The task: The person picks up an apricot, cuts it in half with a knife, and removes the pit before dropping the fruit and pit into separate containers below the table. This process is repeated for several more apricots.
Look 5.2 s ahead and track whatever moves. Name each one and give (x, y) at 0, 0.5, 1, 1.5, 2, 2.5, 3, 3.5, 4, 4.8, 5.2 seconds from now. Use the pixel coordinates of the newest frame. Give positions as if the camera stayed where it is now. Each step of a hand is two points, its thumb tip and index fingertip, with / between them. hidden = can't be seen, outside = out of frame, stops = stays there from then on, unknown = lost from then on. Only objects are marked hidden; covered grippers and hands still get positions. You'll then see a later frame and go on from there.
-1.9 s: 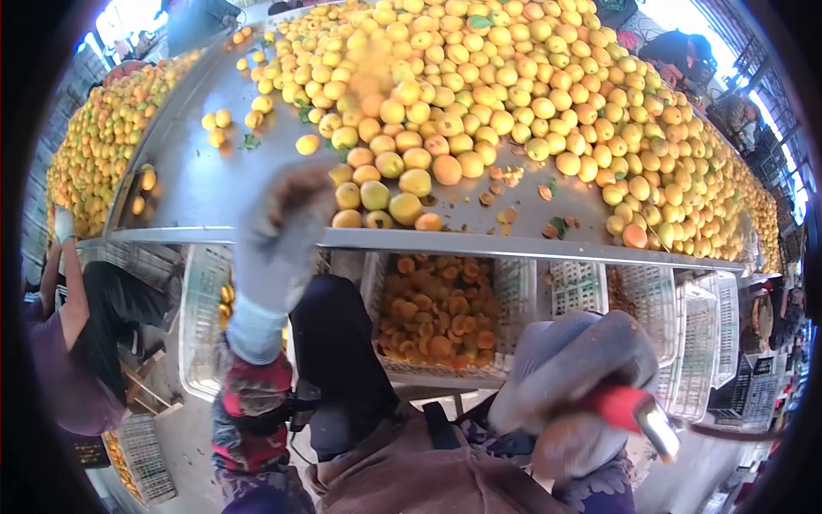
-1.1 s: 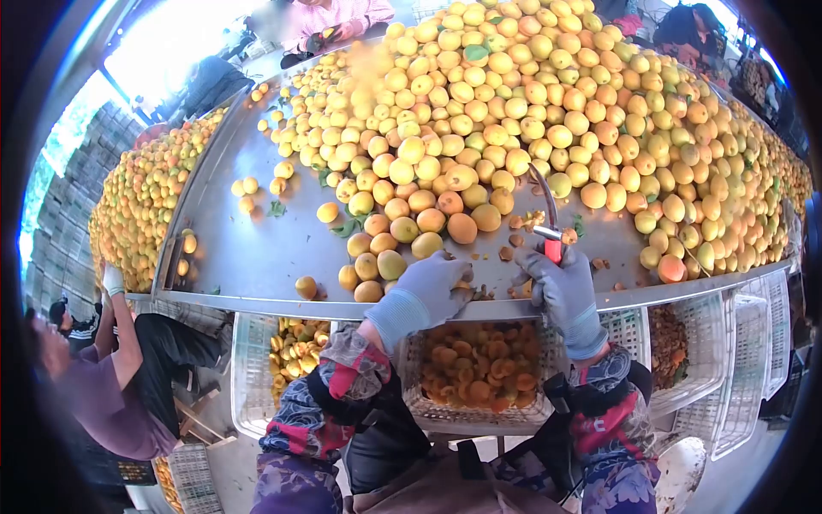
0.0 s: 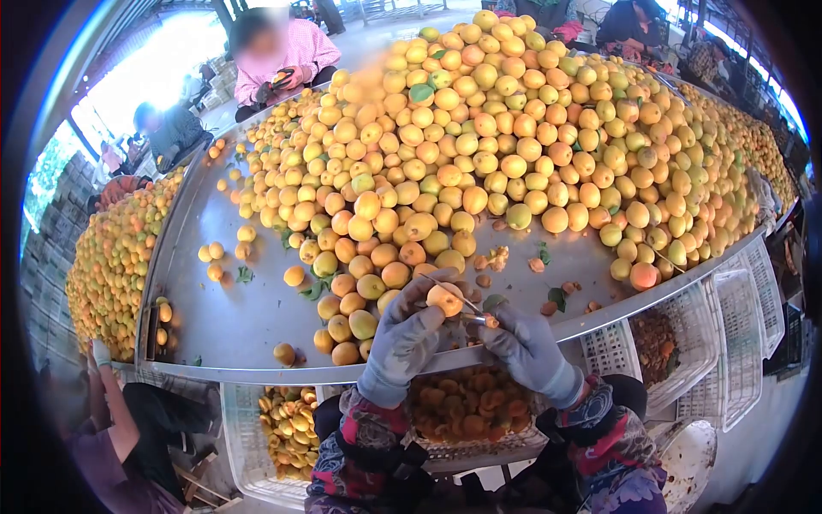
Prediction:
red-handled curved knife: (473, 310) (473, 305) (468, 306) (462, 302) (480, 289) (483, 304) (471, 306) (478, 308) (468, 315) (458, 312) (465, 312)
small orange apricot: (444, 299) (449, 306) (447, 302) (443, 301) (457, 302) (451, 302) (452, 305) (450, 299) (449, 301) (444, 296) (452, 285)
left hand: (435, 310)/(450, 271) (440, 320)/(453, 283) (444, 320)/(452, 286) (441, 313)/(449, 289) (449, 311)/(465, 286) (439, 311)/(457, 285) (449, 316)/(462, 293) (434, 311)/(450, 281) (432, 314)/(449, 283) (448, 317)/(447, 277) (428, 304)/(440, 270)
right hand: (484, 333)/(483, 319) (489, 328)/(476, 319) (474, 328)/(477, 312) (460, 325)/(478, 317) (498, 300)/(481, 336) (483, 325)/(485, 318) (471, 323)/(487, 320) (481, 326)/(494, 320) (467, 339)/(483, 330) (463, 335)/(480, 326) (453, 335)/(475, 332)

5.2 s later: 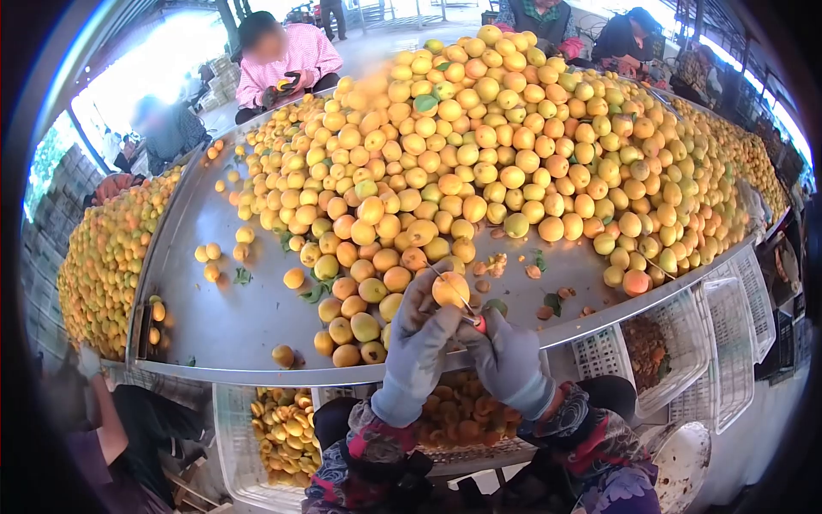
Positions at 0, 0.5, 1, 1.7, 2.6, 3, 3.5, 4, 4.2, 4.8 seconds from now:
red-handled curved knife: (470, 312) (455, 315) (453, 318) (482, 314) (478, 338) (480, 304) (489, 283) (514, 264) (502, 269) (487, 276)
small orange apricot: (451, 290) (429, 291) (420, 289) (396, 290) (431, 311) (433, 325) (442, 331) hidden hidden hidden
left hand: (440, 302)/(449, 271) (411, 294)/(429, 277) (402, 283)/(420, 274) (379, 281)/(412, 270) (408, 292)/(440, 296) (417, 299)/(445, 305) (437, 312)/(453, 310) (452, 331)/(445, 304) (433, 300)/(427, 265) (416, 295)/(423, 265)
right hand: (459, 334)/(480, 332) (452, 339)/(475, 335) (458, 342)/(476, 333) (470, 337)/(477, 327) (486, 372)/(465, 339) (458, 342)/(454, 319) (474, 321)/(483, 299) (499, 290)/(509, 280) (488, 295)/(495, 283) (487, 301)/(479, 301)

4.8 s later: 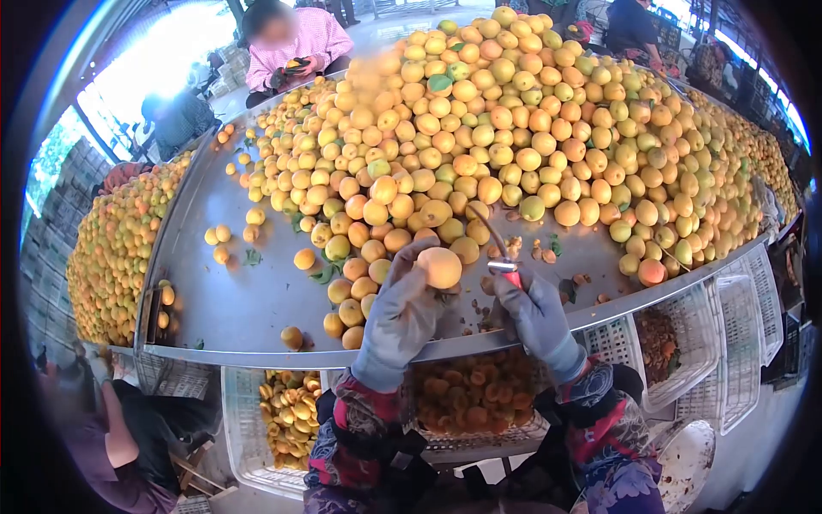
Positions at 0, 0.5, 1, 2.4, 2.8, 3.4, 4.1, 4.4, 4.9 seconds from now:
red-handled curved knife: (502, 258) (491, 276) (492, 284) (482, 288) (514, 261) (487, 300) (474, 308) stops
large orange apricot: (439, 267) (442, 280) (443, 285) (448, 298) (451, 288) (445, 292) (436, 285) (443, 289) (435, 296)
left hand: (429, 276)/(436, 245) (433, 312)/(437, 244) (411, 290)/(446, 249) (463, 315)/(472, 283) (463, 296)/(452, 256) (452, 308)/(457, 262) (432, 294)/(445, 263) (447, 303)/(452, 265) (460, 321)/(448, 263)
right hand: (502, 284)/(494, 284) (495, 303)/(485, 296) (502, 304)/(483, 316) (476, 310)/(476, 318) (508, 278)/(524, 276) (488, 324)/(486, 321) (467, 324)/(464, 308) (474, 324)/(470, 306) (469, 329)/(465, 318)

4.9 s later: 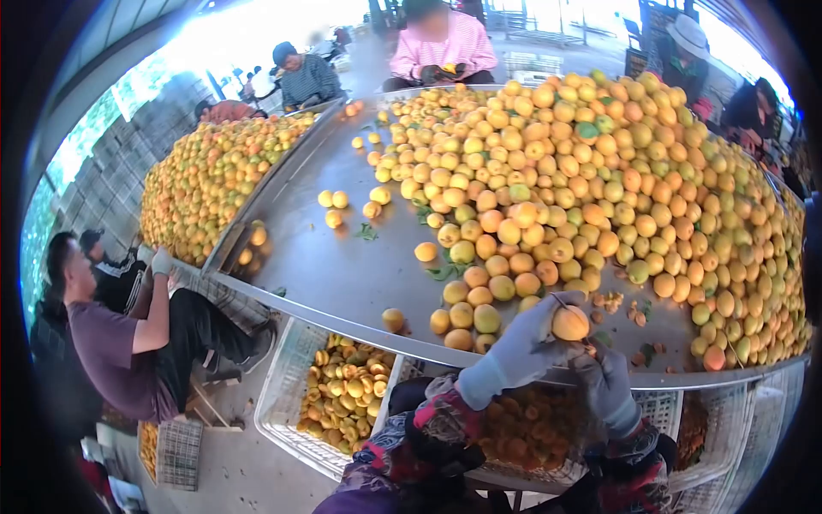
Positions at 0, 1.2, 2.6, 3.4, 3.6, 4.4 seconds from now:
red-handled curved knife: (584, 342) (583, 335) (588, 340) (616, 314) stops
large orange apricot: (570, 323) (569, 311) (545, 293) (304, 219) stops
left hand: (583, 349)/(585, 298) (577, 323)/(574, 290) (545, 292)/(549, 271) (291, 212)/(278, 197) (287, 217)/(274, 201) (293, 211)/(281, 197)
right hand: (580, 360)/(576, 349) (583, 356)/(586, 339) (584, 351)/(586, 348) (609, 332)/(599, 336) stops

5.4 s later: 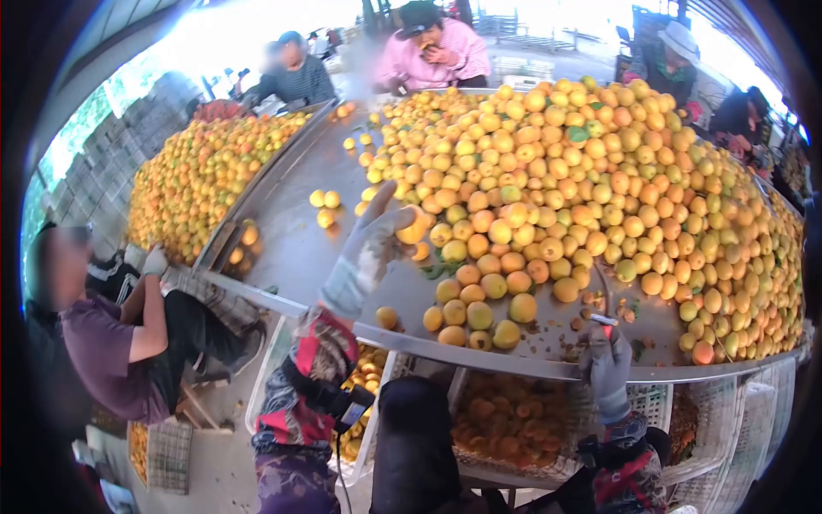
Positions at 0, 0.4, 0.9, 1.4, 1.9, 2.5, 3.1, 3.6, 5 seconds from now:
large orange apricot: (411, 225) (373, 238) (369, 239) (369, 248) (367, 244) (371, 251) (405, 248) (412, 242) (295, 224)
left hand: (402, 211)/(391, 190) (366, 226)/(364, 215) (361, 229)/(359, 219) (362, 236)/(359, 227) (362, 236)/(359, 226) (364, 243)/(361, 233) (389, 236)/(402, 235) (401, 233)/(410, 228) (286, 214)/(273, 208)

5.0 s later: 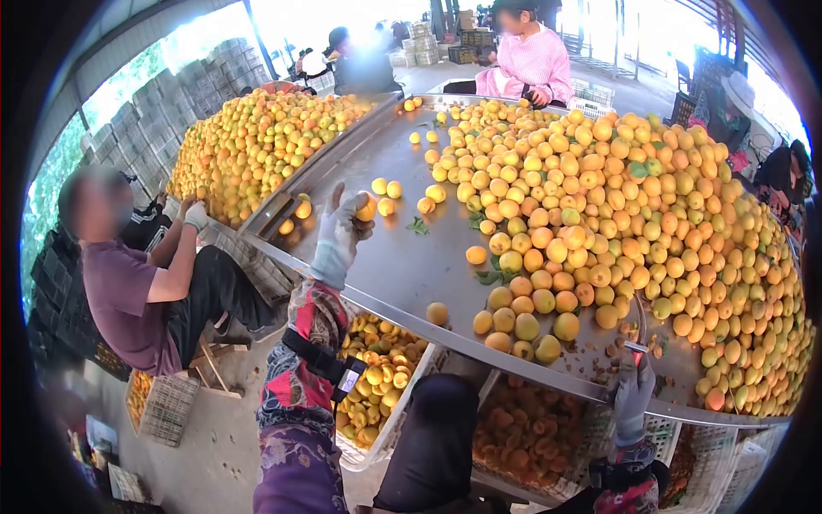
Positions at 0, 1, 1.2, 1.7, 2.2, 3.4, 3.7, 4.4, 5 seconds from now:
red-handled curved knife: (638, 341) (654, 338) (656, 339) (646, 331) (645, 334) (648, 333) (650, 339) (651, 336) (640, 354)
large orange apricot: (365, 207) (521, 268) (615, 340) (619, 345) (621, 347) (626, 349) (629, 352) (605, 332) (596, 324)
left hand: (360, 196)/(343, 187) (512, 260)/(518, 248) (615, 336)/(618, 317) (620, 341)/(625, 328) (618, 347)/(623, 319) (618, 349)/(625, 321) (618, 346)/(625, 323) (596, 315)/(614, 318) (584, 300)/(606, 304)
right hand: (628, 356)/(622, 353) (642, 352)/(629, 353) (651, 355)/(638, 338) (629, 349)/(631, 331) (631, 351)/(625, 337) (636, 345)/(619, 343) (640, 347)/(627, 345) (633, 349)/(625, 340) (631, 367)/(614, 374)

